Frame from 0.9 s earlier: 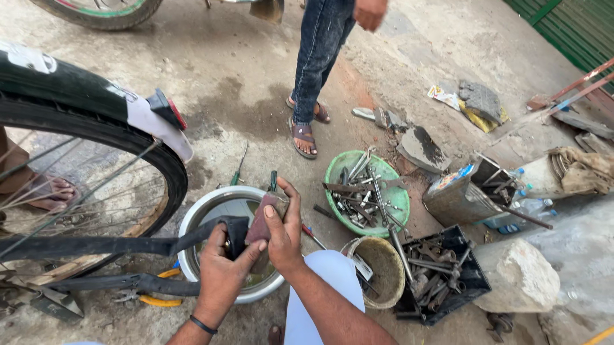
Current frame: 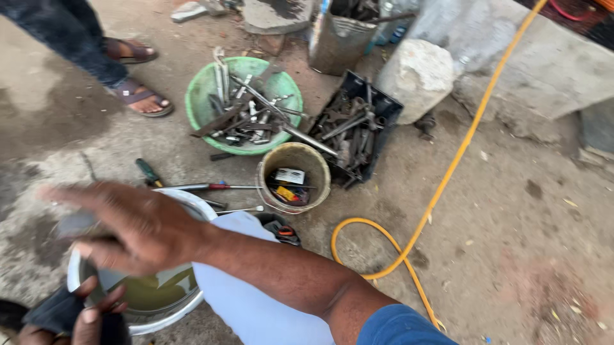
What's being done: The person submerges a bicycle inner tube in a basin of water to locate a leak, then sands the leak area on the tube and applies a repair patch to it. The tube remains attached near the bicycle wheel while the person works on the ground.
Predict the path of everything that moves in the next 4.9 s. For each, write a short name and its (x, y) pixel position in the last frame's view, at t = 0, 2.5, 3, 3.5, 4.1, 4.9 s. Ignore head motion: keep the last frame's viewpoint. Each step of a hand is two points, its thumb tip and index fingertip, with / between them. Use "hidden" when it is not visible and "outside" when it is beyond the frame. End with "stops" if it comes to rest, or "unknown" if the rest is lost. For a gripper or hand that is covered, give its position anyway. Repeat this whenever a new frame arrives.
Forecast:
black bicycle inner tube: (53, 311) hidden hidden hidden (98, 271) outside
wooden block with maroon sandpaper: (86, 230) hidden hidden (197, 163) (199, 244) (215, 247)

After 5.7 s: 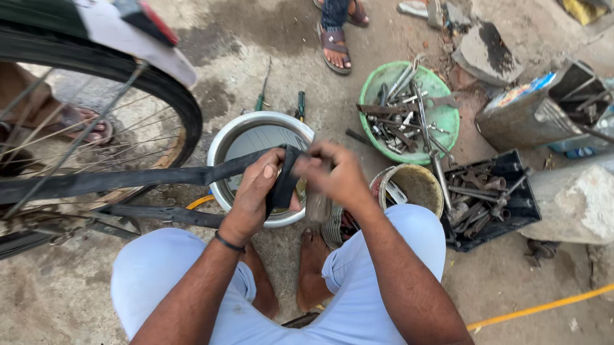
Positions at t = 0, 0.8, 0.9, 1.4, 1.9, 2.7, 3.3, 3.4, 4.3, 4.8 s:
black bicycle inner tube: (206, 175) (218, 182) (218, 177) (210, 176) (216, 178) stops
wooden block with maroon sandpaper: (319, 192) (334, 190) (332, 193) (321, 186) (312, 190) (325, 165) (308, 213) (323, 173) (328, 199) (319, 201)
left hand: (272, 169)/(301, 164) (298, 187)/(305, 170) (298, 187)/(305, 171) (298, 187)/(304, 172) (305, 194)/(312, 172) (299, 196)/(305, 172) (301, 196)/(308, 171) (302, 197)/(310, 174) (302, 201)/(305, 181) (306, 198)/(308, 177)
right hand: (300, 168)/(310, 153) (331, 161)/(326, 144) (327, 167)/(323, 142) (322, 139)/(319, 117) (312, 150)/(310, 132) (320, 142)/(317, 124) (305, 171)/(298, 152) (322, 148)/(321, 130) (321, 157)/(319, 141) (318, 163)/(312, 147)

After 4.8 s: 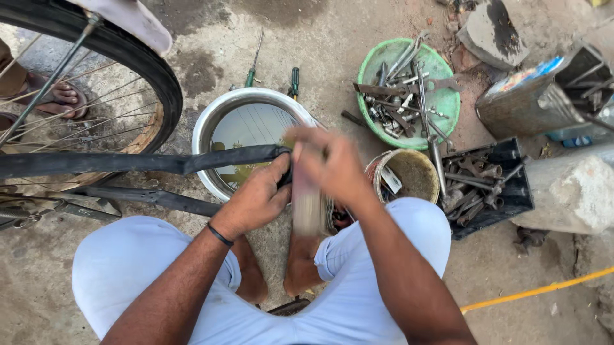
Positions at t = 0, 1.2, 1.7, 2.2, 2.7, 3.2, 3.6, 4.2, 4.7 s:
black bicycle inner tube: (186, 165) (187, 163) (188, 152) (186, 157) (188, 159) (192, 154) (190, 164) (193, 168) (186, 156)
wooden block with maroon sandpaper: (307, 191) (305, 170) (329, 142) (304, 210) (316, 159) (327, 158) (323, 174) (325, 155) (330, 153)
left hand: (292, 186)/(295, 163) (289, 184)/(293, 154) (292, 180)/(287, 153) (288, 181)/(290, 144) (289, 183)/(286, 153) (293, 184)/(291, 153) (293, 189)/(293, 161) (296, 190)/(301, 164) (292, 178)/(293, 157)
right hand: (307, 146)/(300, 127) (306, 139)/(302, 119) (326, 121)/(328, 103) (310, 142)/(307, 119) (317, 131)/(315, 112) (327, 128)/(327, 107) (322, 134)/(321, 114) (327, 124)/(325, 110) (332, 127)/(333, 110)

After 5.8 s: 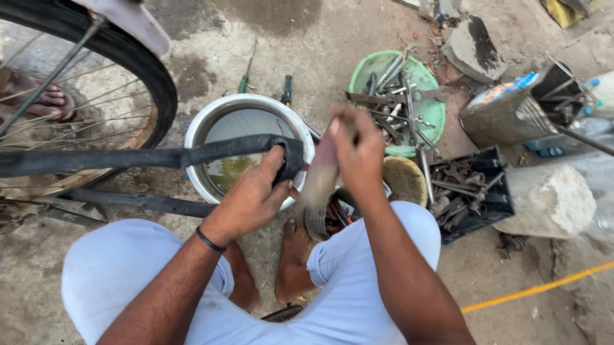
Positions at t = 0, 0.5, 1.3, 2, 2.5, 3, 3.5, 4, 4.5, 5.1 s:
wooden block with maroon sandpaper: (323, 167) (300, 210) (301, 180) (300, 218) (303, 175) (328, 148) (303, 212) (306, 180) (329, 154) (322, 191)
right hand: (325, 130)/(324, 116) (307, 149)/(305, 134) (310, 141)/(310, 125) (302, 154)/(299, 137) (308, 142)/(307, 127) (329, 126)/(331, 112) (308, 150)/(308, 134) (309, 141)/(309, 126) (331, 123)/(331, 110) (327, 152)/(325, 138)

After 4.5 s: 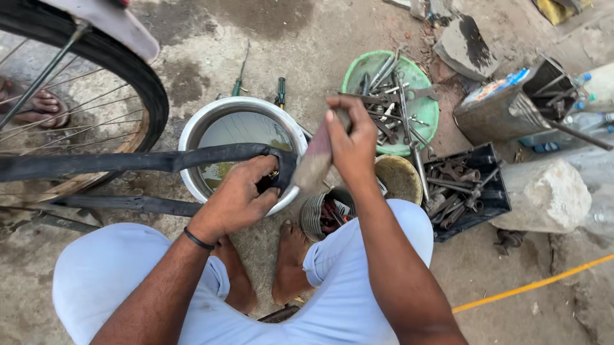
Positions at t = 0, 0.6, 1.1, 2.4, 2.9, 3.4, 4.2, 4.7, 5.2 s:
wooden block with maroon sandpaper: (319, 153) (313, 191) (300, 175) (322, 151) (293, 210) (300, 173) (309, 162) (320, 154) (299, 211)
left hand: (275, 193)/(276, 173) (275, 180)/(272, 169) (278, 181)/(277, 168) (279, 176)/(272, 168) (275, 173)/(270, 165) (278, 173)/(273, 165) (279, 178)/(276, 168) (276, 177)/(271, 166) (276, 186)/(282, 169)
right hand: (320, 122)/(320, 108) (317, 152)/(315, 137) (304, 138)/(303, 125) (324, 123)/(323, 111) (302, 140)/(300, 126) (310, 130)/(308, 117) (315, 129)/(312, 114) (320, 128)/(320, 115) (304, 150)/(302, 134)

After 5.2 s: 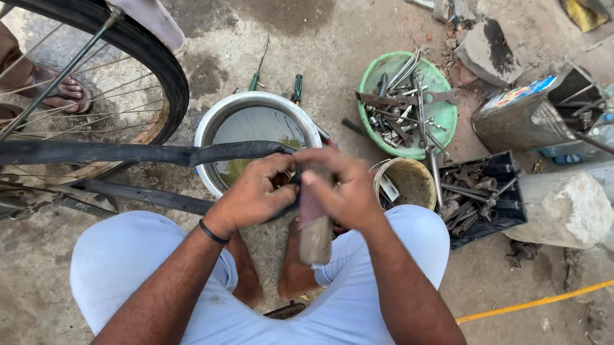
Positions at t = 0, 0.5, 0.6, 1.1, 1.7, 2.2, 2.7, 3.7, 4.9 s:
black bicycle inner tube: (191, 156) (193, 157) (193, 155) (190, 156) (194, 165) (198, 155) (199, 142) (203, 154) (197, 156)
wooden block with maroon sandpaper: (315, 215) (320, 182) (337, 160) (321, 191) (343, 178) (362, 174) (366, 169) (334, 190) (315, 213)
left hand: (292, 189)/(299, 171) (292, 195)/(301, 167) (291, 197)/(301, 174) (291, 191)/(294, 167) (289, 201)/(302, 187) (292, 194)/(301, 178) (293, 182)/(298, 161) (299, 192)/(305, 171) (291, 191)/(294, 173)
right hand: (323, 153)/(321, 137) (320, 143)/(322, 131) (333, 133)/(331, 121) (325, 141)/(323, 127) (339, 143)/(327, 130) (371, 134)/(358, 116) (383, 129)/(371, 110) (333, 145)/(331, 129) (315, 152)/(314, 139)

